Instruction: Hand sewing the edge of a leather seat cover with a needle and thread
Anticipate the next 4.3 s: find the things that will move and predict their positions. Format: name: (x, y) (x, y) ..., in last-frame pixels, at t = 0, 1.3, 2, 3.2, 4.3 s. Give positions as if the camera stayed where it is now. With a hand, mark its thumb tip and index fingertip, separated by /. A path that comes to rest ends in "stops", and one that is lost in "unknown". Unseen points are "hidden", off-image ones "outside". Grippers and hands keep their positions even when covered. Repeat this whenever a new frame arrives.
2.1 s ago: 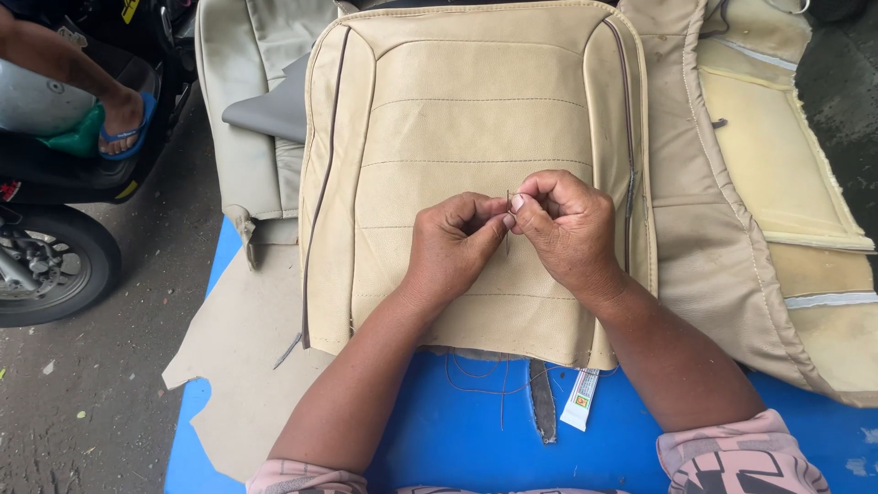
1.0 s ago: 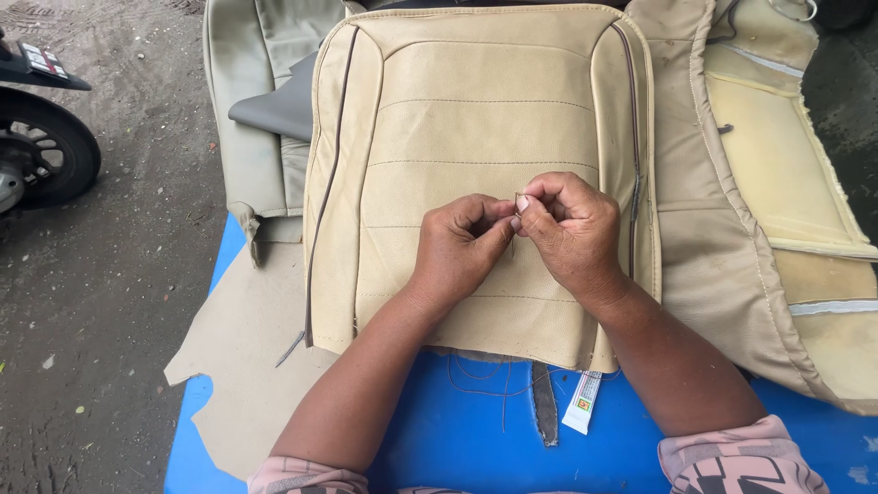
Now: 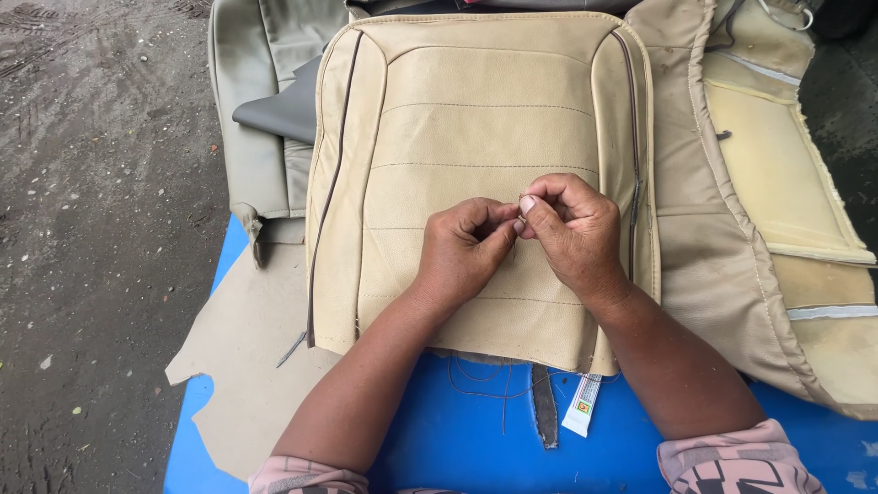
sewing needle: (519, 225) (511, 230) (545, 256) hidden hidden
left hand: (516, 219)/(517, 214) (497, 211)/(506, 222) (500, 221)/(503, 199) (499, 221)/(502, 227) (527, 240)/(524, 231)
right hand: (527, 198)/(527, 198) (524, 220)/(548, 204) (539, 210)/(554, 196) (523, 224)/(532, 206) (539, 223)/(540, 204)

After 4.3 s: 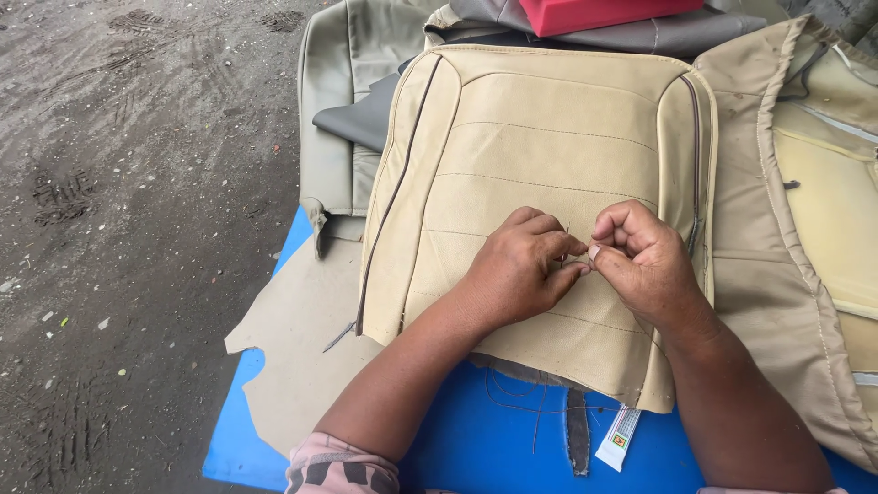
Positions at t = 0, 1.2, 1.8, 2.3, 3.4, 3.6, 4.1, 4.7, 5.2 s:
sewing needle: hidden hidden (551, 240) (557, 242) (539, 215) (537, 217) (543, 221) (549, 227) (534, 222)
brown thread: (524, 399) (529, 399) (529, 396) (530, 396) (533, 392) (533, 392) (531, 393) (537, 392) (564, 245)
left hand: (580, 263)/(579, 254) (535, 226)/(534, 236) (543, 225)/(544, 227) (558, 231)/(554, 218) (551, 221)/(543, 240) (545, 218)/(542, 241) (544, 231)/(542, 238) (562, 245)/(559, 246) (538, 244)/(547, 233)
right hand: (591, 249)/(595, 231) (620, 196)/(615, 194) (576, 214)/(574, 210) (575, 216)/(570, 211) (563, 230)/(561, 231) (567, 230)/(564, 231) (560, 235)/(564, 224) (578, 239)/(576, 242) (592, 236)/(587, 241)

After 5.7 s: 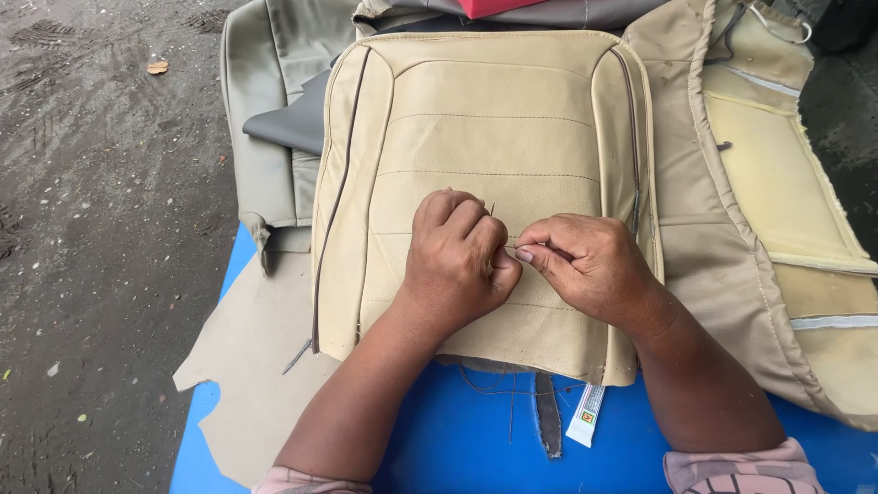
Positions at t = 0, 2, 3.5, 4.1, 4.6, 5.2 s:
sewing needle: (491, 220) (367, 252) (587, 359) (709, 441) (704, 438) (551, 305)
brown thread: (499, 387) (629, 335) (583, 430) (683, 390) (658, 382) (568, 358)
small white glue tube: (586, 414) (586, 414) (586, 414) (589, 405) (593, 397) (573, 414)
left hand: (492, 244)/(492, 245) (401, 264)/(389, 245) (555, 376)/(574, 332) (590, 444)/(597, 398) (597, 449)/(594, 408) (562, 285)/(576, 263)

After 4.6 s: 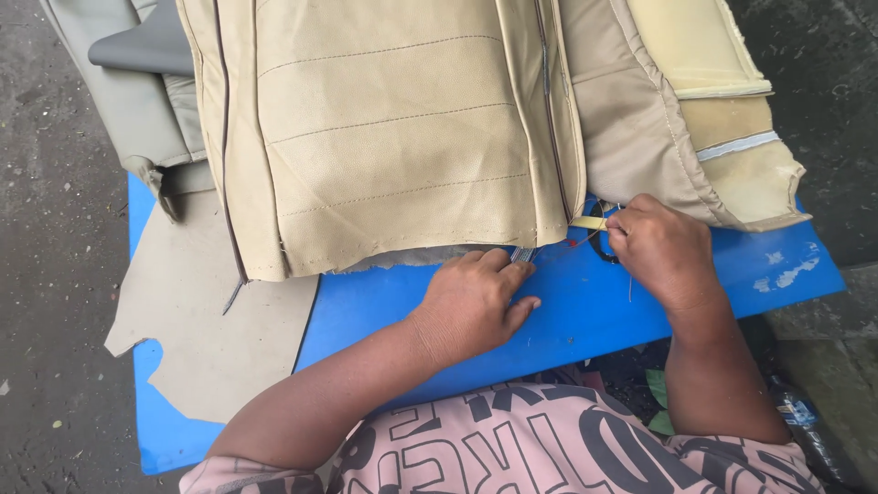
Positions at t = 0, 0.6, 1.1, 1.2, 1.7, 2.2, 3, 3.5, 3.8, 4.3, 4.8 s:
sewing needle: (630, 274) (453, 160) (430, 137) (429, 134) (421, 116) (413, 99) (408, 71) (427, 85) (410, 70) (386, 68) (421, 95)
brown thread: (587, 236) (479, 210) (457, 209) (454, 210) (472, 196) (501, 187) (434, 204) (490, 210) (478, 197) stops
small white glue tube: (523, 257) (505, 275) stops
left hand: (531, 301)/(526, 266) (461, 137)/(471, 111) (433, 116)/(439, 113) (416, 107)/(423, 106) (420, 136)/(410, 112) (405, 133)/(428, 126) (422, 111)/(424, 109) (432, 115)/(429, 128) (417, 113)/(412, 128) (409, 115)/(409, 102) (435, 131)/(436, 127)
right hand: (617, 226)/(616, 225) (463, 137)/(468, 151) (440, 149)/(444, 152) (437, 149)/(441, 150) (457, 140)/(459, 143) (476, 122)/(480, 118) (494, 161)/(472, 143) (467, 139)/(453, 118) (478, 136)/(464, 120) (478, 129)/(466, 115) (474, 132)/(463, 121)

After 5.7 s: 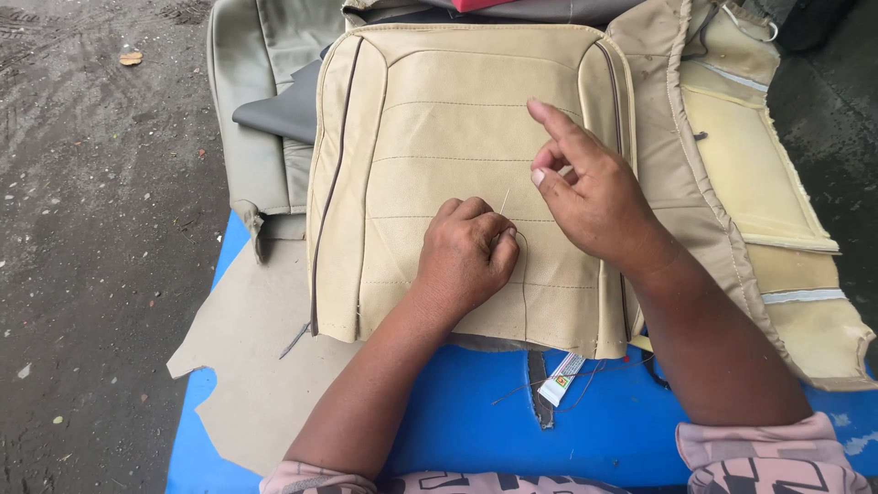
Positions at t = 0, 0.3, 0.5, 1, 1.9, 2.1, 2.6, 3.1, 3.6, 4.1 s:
sewing needle: (502, 206) (495, 207) hidden hidden (491, 204) (488, 202) (493, 203) (493, 199) (513, 228) (512, 228)
brown thread: (524, 295) (522, 298) (523, 299) (525, 303) (523, 302) (523, 302) (537, 299) (541, 296) (544, 299) (529, 297)
left hand: (508, 235)/(509, 238) (498, 232)/(502, 236) (497, 233)/(495, 239) (496, 236)/(489, 246) (495, 222)/(493, 231) (494, 221)/(492, 229) (497, 222)/(497, 229) (495, 221)/(486, 165) (519, 225)/(520, 215) (514, 220)/(514, 207)
right hand: (541, 177)/(534, 112) (496, 153)/(450, 88) (486, 181)/(437, 121) (482, 197)/(447, 133) (504, 181)/(499, 142) (509, 227)/(500, 195) (512, 222)/(506, 212) (536, 203)/(532, 198) (539, 200)/(539, 196) (521, 211)/(518, 206)

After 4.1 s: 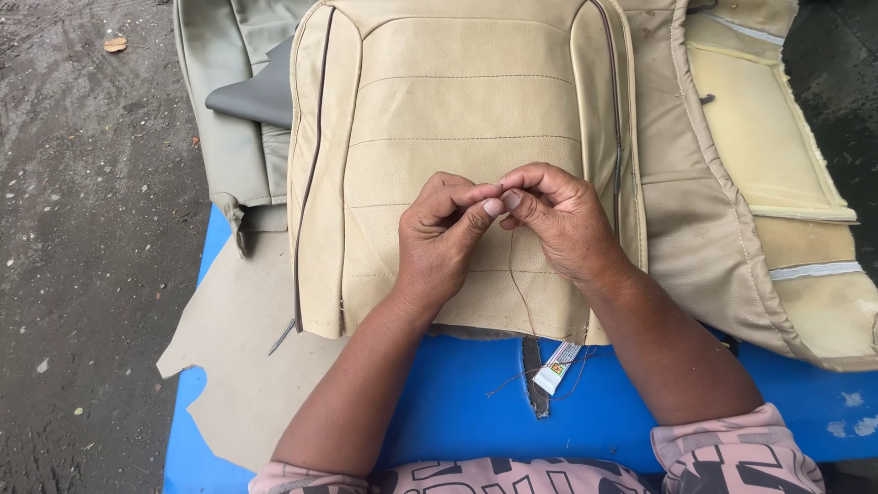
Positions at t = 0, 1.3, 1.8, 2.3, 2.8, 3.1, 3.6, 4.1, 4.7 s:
left hand: (496, 200)/(496, 185) (487, 210)/(489, 203) (488, 211)/(491, 203) (490, 211)/(492, 203) (491, 215)/(494, 207) (494, 217)/(496, 210) (476, 198)/(486, 185) (482, 190)/(483, 200) (491, 203)/(481, 171)

